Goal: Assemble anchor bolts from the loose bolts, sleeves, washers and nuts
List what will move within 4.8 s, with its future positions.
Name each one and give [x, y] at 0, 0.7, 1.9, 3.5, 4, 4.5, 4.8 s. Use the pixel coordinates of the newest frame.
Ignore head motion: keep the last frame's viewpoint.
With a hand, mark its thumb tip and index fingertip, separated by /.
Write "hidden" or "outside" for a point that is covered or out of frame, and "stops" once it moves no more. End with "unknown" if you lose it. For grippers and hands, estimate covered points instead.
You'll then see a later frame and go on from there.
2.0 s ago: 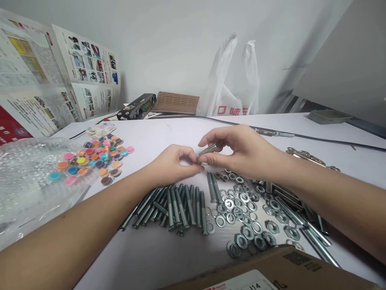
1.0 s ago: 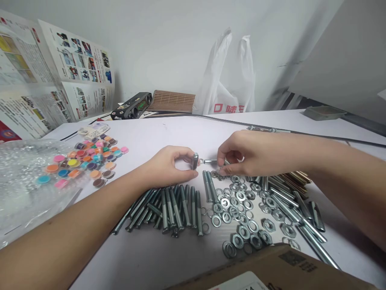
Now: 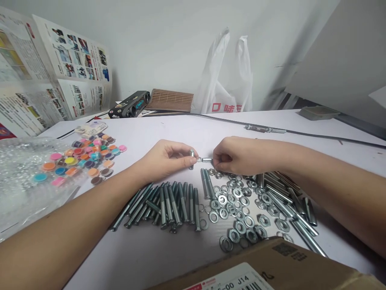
flat steel washer: [215, 167] [197, 154] [192, 153] [192, 157] [191, 156] [193, 156] [195, 158]
steel hex nut: hidden hidden hidden hidden [246, 191] [241, 178] [203, 147]
right hand: [222, 169]/[227, 174] [202, 161]/[203, 164] [189, 156]/[192, 155] [191, 150]/[194, 157] unknown

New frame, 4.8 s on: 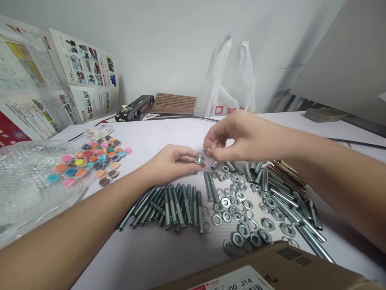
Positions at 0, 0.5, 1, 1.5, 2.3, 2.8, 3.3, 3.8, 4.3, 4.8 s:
steel bolt: [198, 163] [196, 162] [197, 165] [197, 165] [201, 162] [232, 122] [234, 124] stops
flat steel washer: [198, 160] [197, 159] [198, 161] [198, 160] [201, 160] [234, 118] hidden hidden hidden hidden
steel hex nut: [206, 150] [197, 156] [199, 158] [199, 158] [202, 158] [234, 116] hidden hidden hidden hidden
assembled anchor bolt: [253, 145] [253, 145] [253, 145] [253, 145] [253, 145] [253, 145] [253, 145] [254, 143] [231, 126] [233, 128]
left hand: [205, 169]/[203, 161] [204, 169]/[205, 169] [203, 170]/[205, 167] [203, 170]/[203, 167] [203, 170]/[205, 165] [196, 148]/[197, 143] [196, 152]/[196, 153] [197, 152]/[196, 154] [196, 154]/[196, 156] [197, 155]/[197, 157]
right hand: [213, 156]/[211, 157] [200, 167]/[195, 149] [203, 153]/[224, 168] [209, 144]/[226, 160] [207, 161]/[211, 162] [230, 117]/[233, 118] unknown

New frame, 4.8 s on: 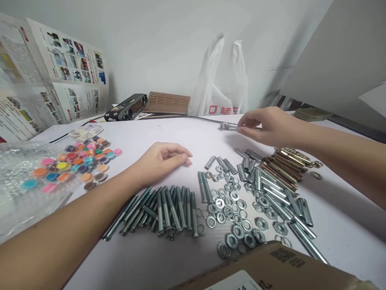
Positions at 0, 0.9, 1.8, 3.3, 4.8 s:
steel bolt: [206, 187] [206, 187] [206, 187] [180, 155] [190, 160]
short steel sleeve: [210, 162] [210, 162] [210, 162] [210, 162] [202, 147]
left hand: [191, 156]/[192, 158] [191, 157]/[192, 160] [192, 157]/[192, 161] [191, 150]/[182, 164] [195, 170]/[186, 174]
right hand: [238, 132]/[240, 131] [232, 131]/[235, 132] [224, 145]/[230, 147] [204, 150]/[220, 159] [204, 159]/[212, 160]

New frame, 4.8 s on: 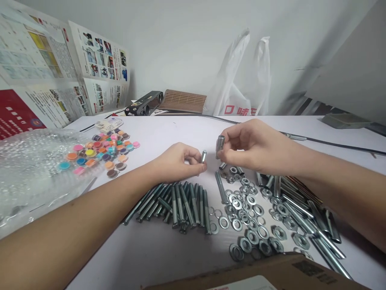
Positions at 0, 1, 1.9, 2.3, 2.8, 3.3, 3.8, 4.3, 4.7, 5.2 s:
short steel sleeve: [220, 145] [222, 148] [208, 154] [225, 164] stops
flat steel washer: hidden hidden hidden hidden hidden hidden [229, 183] [209, 149] [208, 151] [206, 156]
left hand: [209, 168]/[200, 172] [209, 170]/[202, 172] [210, 172]/[209, 156] [212, 160]/[209, 155] [211, 159]/[206, 157] [211, 160]/[206, 157] [212, 160]/[206, 158] [212, 163]/[206, 160] [213, 165]/[208, 164] [212, 164]/[207, 159]
right hand: [221, 158]/[229, 160] [222, 162]/[211, 160] [210, 162]/[204, 152] [240, 164]/[247, 163] [241, 183]/[240, 188] [247, 209]/[241, 209] [242, 185]/[257, 187] [209, 152]/[217, 160] [206, 149]/[217, 162] [209, 156]/[237, 160]

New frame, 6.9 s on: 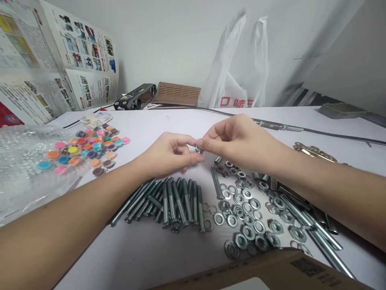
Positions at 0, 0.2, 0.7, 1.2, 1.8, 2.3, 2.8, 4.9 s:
steel bolt: [198, 154] [198, 153] [198, 153] [196, 154] [196, 153] [194, 154] [195, 154] [291, 131]
steel hex nut: hidden hidden [225, 172] [199, 144] [198, 147] [196, 148] [198, 148] hidden
left hand: [207, 158]/[202, 148] [206, 158]/[201, 150] [205, 159]/[200, 152] [206, 159]/[201, 157] [205, 159]/[200, 162] [205, 158]/[202, 160] [206, 158]/[200, 160] [195, 140]/[189, 156]
right hand: [197, 150]/[211, 154] [196, 147]/[216, 151] [227, 181]/[232, 177] [205, 151]/[200, 147] [203, 142]/[211, 150] [204, 137]/[209, 159] [208, 152]/[194, 157] [278, 130]/[285, 124]

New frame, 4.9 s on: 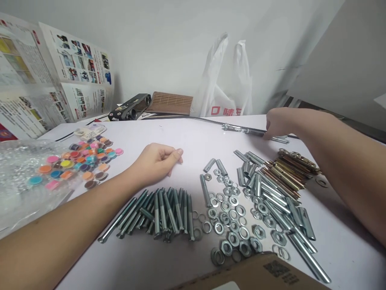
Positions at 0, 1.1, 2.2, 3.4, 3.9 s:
steel bolt: [185, 211] [181, 207] [184, 153] [179, 158] [178, 158]
left hand: [185, 150]/[180, 166] [180, 153]/[164, 170] [192, 163]/[174, 175] [191, 169]/[173, 173] [190, 168]/[171, 173]
right hand: [265, 137]/[271, 131] [183, 213]/[204, 204] [199, 188]/[219, 191] [249, 179]/[280, 180] [278, 186]/[292, 181]

